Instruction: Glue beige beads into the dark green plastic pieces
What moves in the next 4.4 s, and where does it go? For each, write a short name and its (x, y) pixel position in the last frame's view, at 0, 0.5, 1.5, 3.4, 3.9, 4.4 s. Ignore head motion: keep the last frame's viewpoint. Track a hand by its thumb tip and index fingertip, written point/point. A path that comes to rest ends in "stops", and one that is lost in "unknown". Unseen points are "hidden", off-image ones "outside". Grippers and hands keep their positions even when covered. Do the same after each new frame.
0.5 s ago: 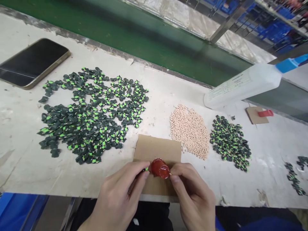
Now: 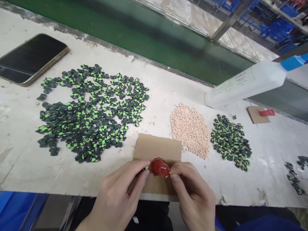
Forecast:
dark green plastic piece: (146, 168) (155, 183) hidden (186, 204) (185, 209) (184, 177)
beige bead: (170, 173) (195, 181) (188, 187) (197, 205) hidden hidden
left hand: (131, 169)/(139, 167) (138, 182)/(152, 180) unknown
right hand: (161, 172)/(156, 176) (179, 177)/(176, 182) (171, 183)/(172, 191) (181, 201)/(183, 204) (170, 199)/(170, 210) (183, 161)/(180, 163)

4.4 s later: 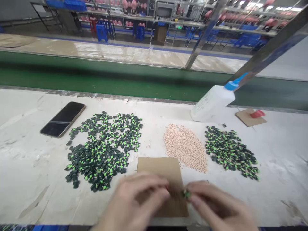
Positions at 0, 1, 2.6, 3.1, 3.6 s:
beige bead: hidden hidden hidden (171, 188) (178, 189)
left hand: (144, 182)/(151, 183) (118, 149)/(120, 155) unknown
right hand: (181, 176)/(180, 179) (176, 147)/(169, 150) unknown

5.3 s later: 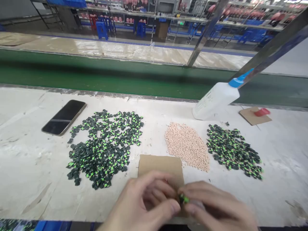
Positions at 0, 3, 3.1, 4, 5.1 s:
beige bead: hidden hidden (179, 199) (175, 193) (193, 221)

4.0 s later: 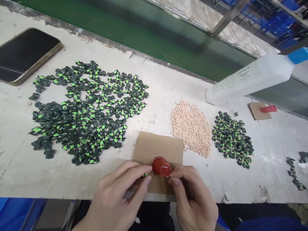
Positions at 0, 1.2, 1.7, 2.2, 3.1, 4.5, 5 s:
dark green plastic piece: (145, 175) hidden (187, 213) hidden hidden hidden hidden
beige bead: (171, 175) (198, 212) hidden hidden hidden hidden hidden
right hand: (162, 175)/(158, 177) (179, 205)/(182, 214) (171, 203)/(174, 218) unknown

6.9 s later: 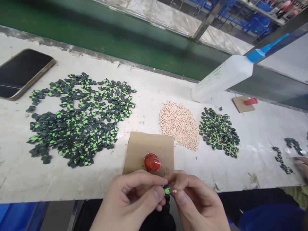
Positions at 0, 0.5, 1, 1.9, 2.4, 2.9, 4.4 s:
right hand: (163, 191)/(162, 194) (155, 189)/(156, 198) unknown

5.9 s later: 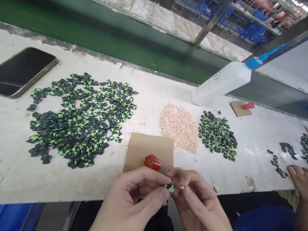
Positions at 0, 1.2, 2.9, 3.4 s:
dark green plastic piece: (170, 188) (183, 165) hidden hidden
left hand: (155, 190)/(159, 186) (127, 165)/(136, 161) (157, 171)/(169, 168) (161, 181)/(159, 187)
right hand: (171, 185)/(169, 189) (172, 167)/(169, 166) (171, 167)/(171, 159) unknown

